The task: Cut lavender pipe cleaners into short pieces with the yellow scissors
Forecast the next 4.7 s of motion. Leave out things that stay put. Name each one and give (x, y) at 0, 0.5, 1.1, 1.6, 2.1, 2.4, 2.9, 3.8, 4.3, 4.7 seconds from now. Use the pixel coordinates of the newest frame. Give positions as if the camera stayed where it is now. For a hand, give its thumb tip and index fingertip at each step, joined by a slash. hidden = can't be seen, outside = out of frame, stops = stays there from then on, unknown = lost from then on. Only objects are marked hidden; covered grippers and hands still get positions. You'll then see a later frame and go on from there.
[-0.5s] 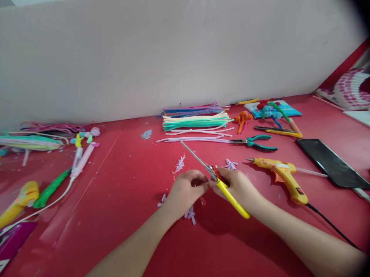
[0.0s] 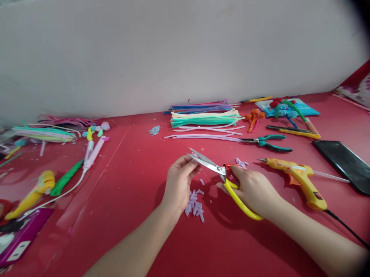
yellow-handled scissors: (224, 174) (224, 175) (224, 174) (224, 175) (226, 169) (235, 170) (240, 164) (223, 174) stops
short lavender pipe cleaner piece: (195, 155) (194, 155) (193, 155) (193, 154) (195, 154) (213, 166) (221, 177) (194, 156) stops
left hand: (197, 163)/(197, 161) (196, 163)/(196, 161) (195, 163)/(196, 161) (195, 163)/(196, 159) (196, 162)/(198, 160) (212, 170)/(215, 172) (220, 179)/(224, 182) (195, 162)/(196, 160) stops
right hand: (225, 184)/(233, 181) (224, 185)/(236, 184) (225, 185)/(236, 184) (226, 185)/(238, 185) (227, 180)/(237, 177) (226, 176)/(230, 179) (228, 175)/(228, 179) (222, 185)/(232, 183) stops

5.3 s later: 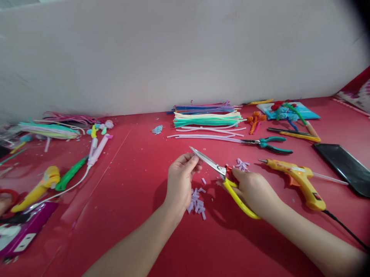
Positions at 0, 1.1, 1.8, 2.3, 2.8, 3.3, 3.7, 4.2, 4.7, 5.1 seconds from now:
yellow-handled scissors: (224, 175) (241, 170) (224, 173) (224, 174) (225, 174) (231, 170) (227, 173) (241, 169) (227, 174) (224, 175)
short lavender pipe cleaner piece: (195, 153) (224, 179) (197, 154) (197, 154) (196, 153) (203, 156) (207, 159) (227, 181) (202, 155) (197, 154)
left hand: (198, 160)/(199, 159) (224, 180)/(225, 182) (198, 160)/(200, 161) (198, 159)/(200, 159) (197, 159)/(200, 158) (202, 161)/(205, 160) (206, 163)/(210, 164) (226, 182)/(226, 185) (202, 162)/(202, 159) (198, 160)/(198, 159)
right hand: (225, 184)/(237, 186) (229, 180)/(234, 181) (225, 183)/(235, 181) (225, 183)/(237, 184) (225, 184)/(238, 185) (228, 177)/(239, 178) (227, 180)/(235, 182) (229, 178)/(233, 183) (225, 183)/(236, 181) (223, 183)/(233, 184)

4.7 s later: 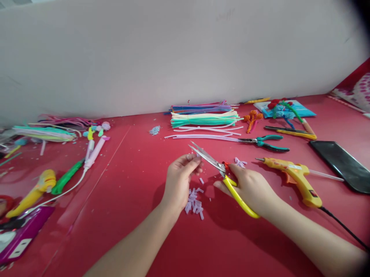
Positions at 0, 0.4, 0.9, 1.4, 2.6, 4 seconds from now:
yellow-handled scissors: (224, 173) (221, 175) (221, 175) (221, 174) (241, 157) (233, 171)
short lavender pipe cleaner piece: (201, 180) (201, 180) (201, 180) (201, 180) (201, 180) (220, 180)
left hand: (198, 162)/(198, 160) (194, 160)/(195, 159) (194, 160)/(195, 159) (194, 160)/(195, 158) (196, 162)/(196, 167) (220, 182)/(221, 185)
right hand: (222, 182)/(234, 181) (220, 183)/(231, 183) (220, 184)/(232, 185) (221, 184)/(233, 186) (242, 162)/(245, 167) (227, 179)/(229, 182)

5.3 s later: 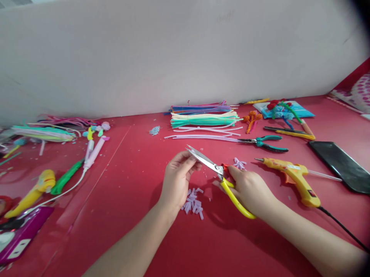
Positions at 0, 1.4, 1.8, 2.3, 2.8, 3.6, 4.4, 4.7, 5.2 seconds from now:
yellow-handled scissors: (221, 173) (241, 166) (237, 170) (223, 171) (221, 173) (222, 172) (240, 165) (234, 170) (221, 173)
short lavender pipe cleaner piece: (193, 154) (221, 178) (222, 181) (197, 155) (192, 154) (192, 153) (224, 179) (217, 171) (193, 153)
left hand: (194, 160)/(195, 156) (221, 181)/(224, 185) (222, 185)/(223, 187) (198, 162)/(198, 159) (195, 159)/(195, 158) (194, 159)/(195, 156) (223, 181)/(226, 184) (217, 174)/(218, 175) (194, 159)/(195, 158)
right hand: (221, 183)/(233, 183) (227, 177)/(228, 180) (229, 181)/(232, 184) (222, 184)/(234, 181) (222, 182)/(233, 182) (223, 182)/(237, 183) (228, 176)/(232, 182) (226, 179)/(231, 180) (222, 182)/(232, 180)

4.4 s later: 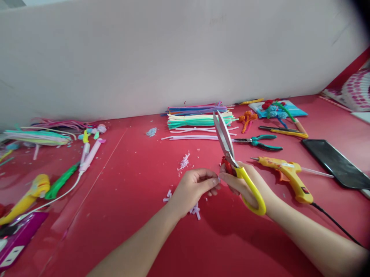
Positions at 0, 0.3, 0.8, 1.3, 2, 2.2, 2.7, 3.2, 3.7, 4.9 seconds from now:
yellow-handled scissors: (235, 165) (229, 169) (217, 173) (217, 173) (217, 173) (217, 173) (221, 170) (231, 168) stops
short lavender pipe cleaner piece: (219, 179) (212, 172) (188, 154) (187, 153) (187, 153) (186, 153) (189, 156) (214, 178) (215, 177) (217, 179)
left hand: (218, 180)/(221, 184) (212, 174)/(214, 175) (189, 160)/(191, 159) (189, 161)/(191, 159) (189, 160)/(191, 158) (189, 160)/(191, 158) (191, 161)/(192, 160) (212, 183)/(215, 184) (215, 179)/(215, 181) (217, 182)/(218, 185)
right hand: (223, 176)/(227, 181) (221, 179)/(227, 180) (218, 182)/(227, 179) (218, 182)/(229, 182) (217, 182)/(230, 183) (218, 182)/(230, 183) (220, 177)/(230, 178) stops

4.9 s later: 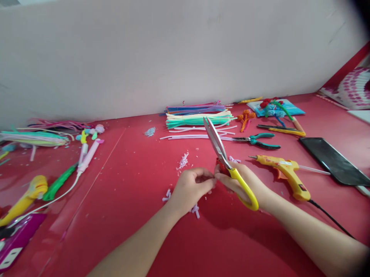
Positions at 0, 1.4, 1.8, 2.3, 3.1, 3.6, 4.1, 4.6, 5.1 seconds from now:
yellow-handled scissors: (229, 165) (222, 170) (216, 172) (215, 173) (215, 173) (221, 167) (229, 166) (232, 154) (226, 160)
short lavender pipe cleaner piece: (216, 178) (196, 157) (186, 152) (185, 152) (184, 152) (192, 157) (215, 178) hidden hidden
left hand: (216, 180)/(217, 184) (196, 163)/(197, 161) (187, 160)/(189, 156) (186, 160)/(189, 159) (186, 159)/(189, 157) (192, 161)/(193, 162) (213, 180)/(217, 183) (192, 173)/(194, 173) (194, 184)/(197, 187)
right hand: (219, 177)/(222, 181) (217, 180)/(226, 179) (216, 181)/(226, 179) (215, 181)/(226, 181) (216, 182)/(228, 183) (219, 173)/(228, 177) (224, 172)/(225, 176) (236, 160)/(240, 162) (230, 167)/(236, 168)

